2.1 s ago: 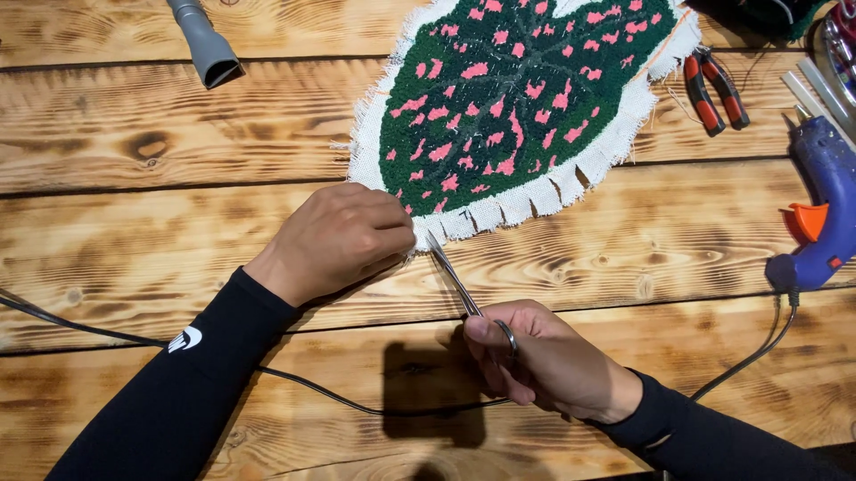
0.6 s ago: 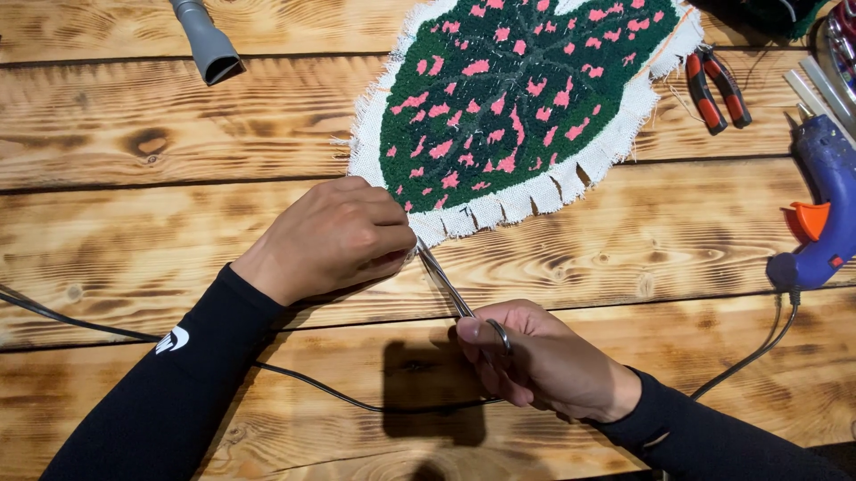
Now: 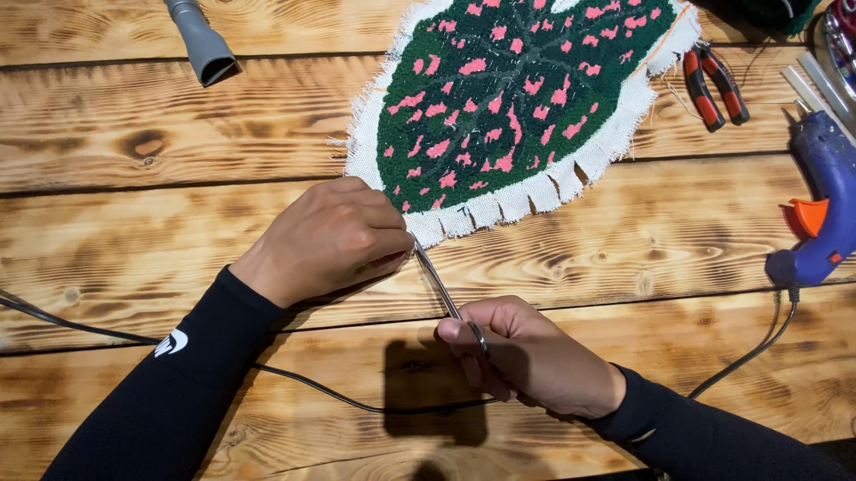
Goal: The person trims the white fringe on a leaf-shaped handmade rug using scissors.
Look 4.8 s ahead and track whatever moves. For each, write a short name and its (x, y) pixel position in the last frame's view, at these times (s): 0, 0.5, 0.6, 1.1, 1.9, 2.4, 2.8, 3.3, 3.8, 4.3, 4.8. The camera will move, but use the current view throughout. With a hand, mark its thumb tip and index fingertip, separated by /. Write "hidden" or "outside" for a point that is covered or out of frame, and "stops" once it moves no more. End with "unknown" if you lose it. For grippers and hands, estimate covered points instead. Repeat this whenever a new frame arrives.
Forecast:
metal scissors: (451, 306) (448, 308) (448, 308) (446, 301) (439, 296) stops
right hand: (446, 323)/(468, 365) (446, 327)/(465, 368) (448, 327)/(470, 370) (444, 319)/(455, 361) (433, 311)/(458, 355) (430, 314)/(456, 355) (425, 319)/(455, 354) (429, 312)/(456, 350) (424, 317)/(453, 350) (428, 312)/(453, 348) (431, 314)/(455, 350)

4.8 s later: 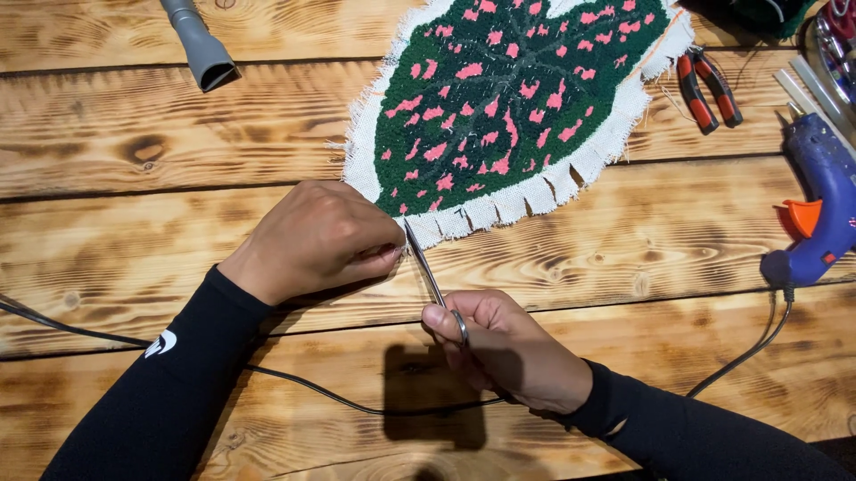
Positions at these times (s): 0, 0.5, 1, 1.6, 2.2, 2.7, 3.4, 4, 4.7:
metal scissors: (436, 293) (437, 293) (435, 295) (672, 95) (626, 36) (578, 186) (520, 336) (516, 339) (509, 337)
green and pink leaf-shaped rug with white fringe: (502, 102) (503, 101) (500, 102) (513, 87) (486, 115) (460, 127) (469, 115) (464, 127) (465, 122)
left hand: (394, 253)/(383, 246) (394, 253)/(384, 246) (393, 252)/(380, 246) (372, 238)/(394, 198) (414, 290)/(437, 267) (435, 301)/(446, 282) (443, 298)/(440, 287) (442, 294)/(450, 283) (437, 299)/(452, 284)
right hand: (429, 311)/(454, 347) (430, 310)/(453, 347) (427, 315)/(453, 352) (617, 136)/(630, 134) (586, 78)/(597, 89) (562, 211)/(565, 229) (534, 363)/(560, 402) (526, 367)/(550, 404) (514, 369)/(534, 400)

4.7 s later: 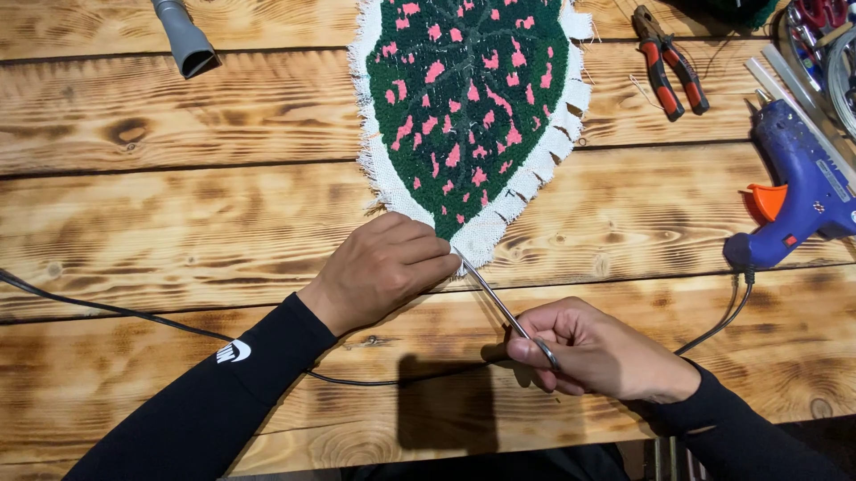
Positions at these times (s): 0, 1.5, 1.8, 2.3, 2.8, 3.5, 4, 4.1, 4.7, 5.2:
metal scissors: (508, 314) (514, 309) (519, 310) (517, 310) (513, 309) (513, 308) (520, 310) (530, 312) (558, 317) (620, 341)
green and pink leaf-shaped rug with white fringe: (467, 96) (476, 96) (476, 95) (475, 96) (476, 95) (475, 95) (473, 96) (472, 96) (482, 106) (496, 110)
left hand: (438, 276)/(452, 262) (439, 276)/(454, 264) (441, 275)/(455, 261) (441, 277)/(452, 265) (441, 276)/(453, 265) (445, 277)/(449, 265) (438, 277)/(441, 260) (432, 273)/(438, 250) (471, 275)/(476, 268) (535, 284)/(538, 277)
right hand: (513, 345)/(532, 375) (527, 341)/(546, 368) (531, 337)/(551, 367) (528, 340)/(551, 369) (521, 341)/(544, 367) (523, 333)/(543, 365) (537, 338)/(553, 370) (546, 335)/(555, 369) (558, 359)/(555, 375) (626, 384)/(619, 400)

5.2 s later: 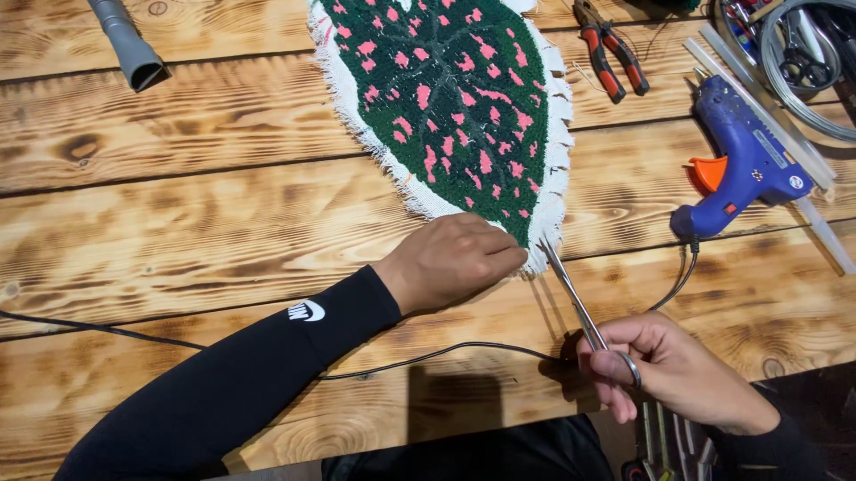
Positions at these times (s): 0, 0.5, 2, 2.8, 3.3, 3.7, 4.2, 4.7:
metal scissors: (584, 318) (591, 339) (565, 329) (562, 325) stops
green and pink leaf-shaped rug with white fringe: (455, 99) (478, 102) (474, 94) stops
left hand: (502, 267)/(504, 261) (525, 274)/(531, 264) (526, 269)/(539, 256) stops
right hand: (592, 358)/(587, 374) (601, 369)/(604, 407) (562, 352)/(563, 390) (555, 348)/(558, 386) (561, 348)/(561, 389) (558, 347)/(554, 383) stops

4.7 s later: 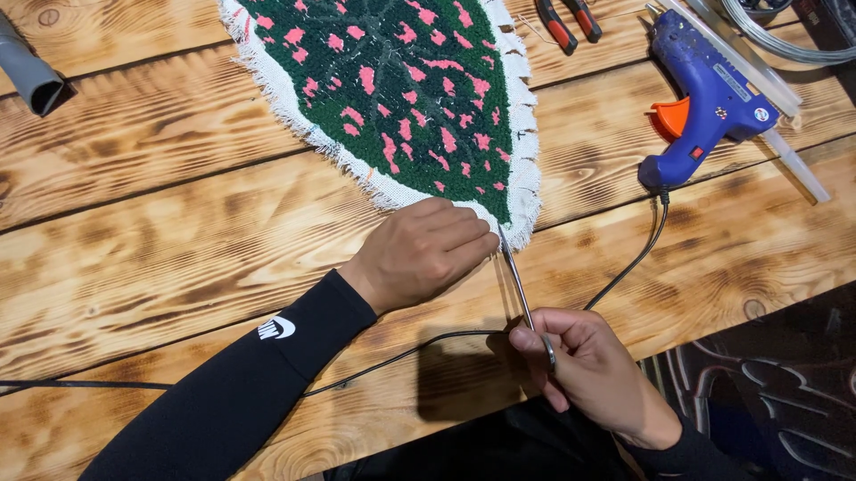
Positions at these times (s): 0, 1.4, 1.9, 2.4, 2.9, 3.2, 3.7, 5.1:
metal scissors: (526, 305) (603, 150) (497, 24) outside (582, 179) (589, 188) (584, 188) (579, 194)
green and pink leaf-shaped rug with white fringe: (400, 76) (404, 65) (353, 75) (310, 63) (307, 73) (309, 73) (304, 65) (304, 63)
left hand: (477, 255)/(489, 240) (399, 185)/(426, 149) (423, 211)/(455, 175) (425, 155)/(449, 112) (501, 152)/(507, 137) (496, 157)/(494, 151) (503, 155)/(503, 143) (504, 156)/(515, 141)
right hand: (519, 333)/(530, 367) (580, 196)/(578, 214) (495, 89)/(506, 90) (560, 59)/(587, 75) (599, 208)/(590, 226) (603, 213)/(616, 242) (600, 207)/(613, 239) (588, 218)/(595, 252)

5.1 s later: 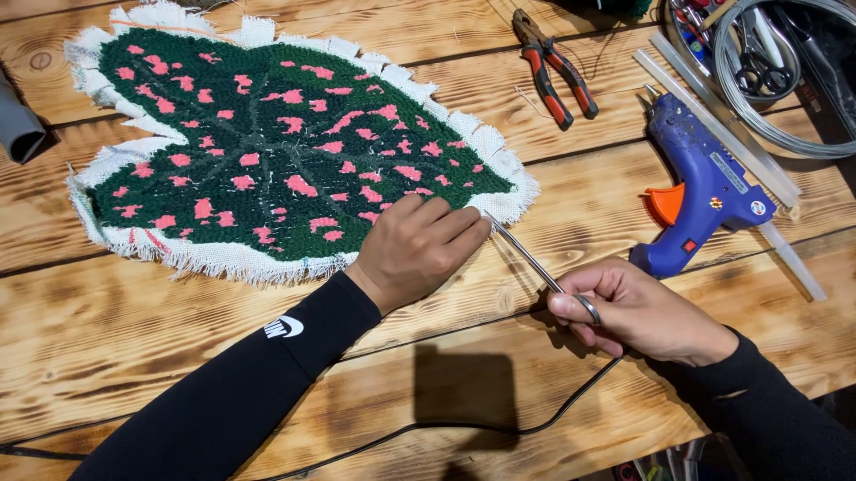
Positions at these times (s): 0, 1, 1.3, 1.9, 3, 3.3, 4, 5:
metal scissors: (546, 275) (542, 270) (544, 264) (545, 263) (538, 260) (541, 255) (538, 258) (548, 254)
right hand: (554, 300)/(564, 334) (549, 299)/(562, 329) (555, 289)/(576, 322) (556, 284)/(580, 320) (543, 281)/(560, 312) (551, 274)/(575, 309) (546, 280)/(562, 308) (563, 273)/(577, 309)

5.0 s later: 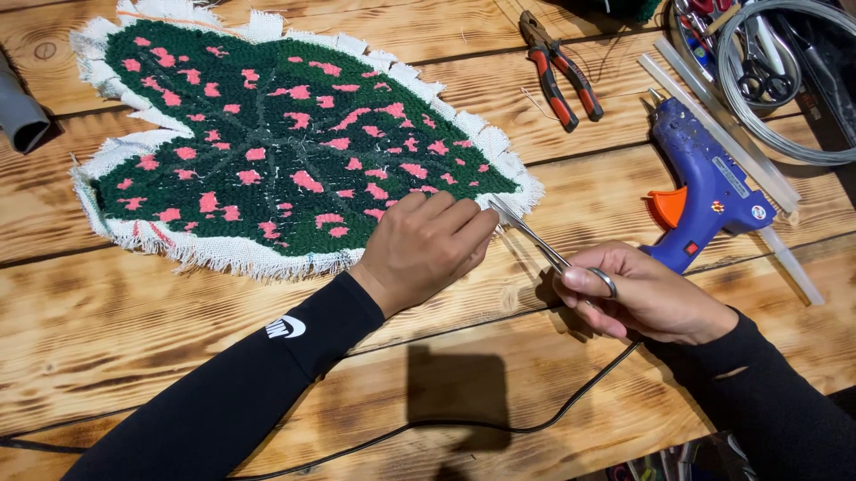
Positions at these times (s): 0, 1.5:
metal scissors: (554, 254) (534, 280)
left hand: (486, 240)/(487, 223) (455, 248)/(466, 229)
right hand: (568, 273)/(581, 310) (546, 303)/(569, 339)

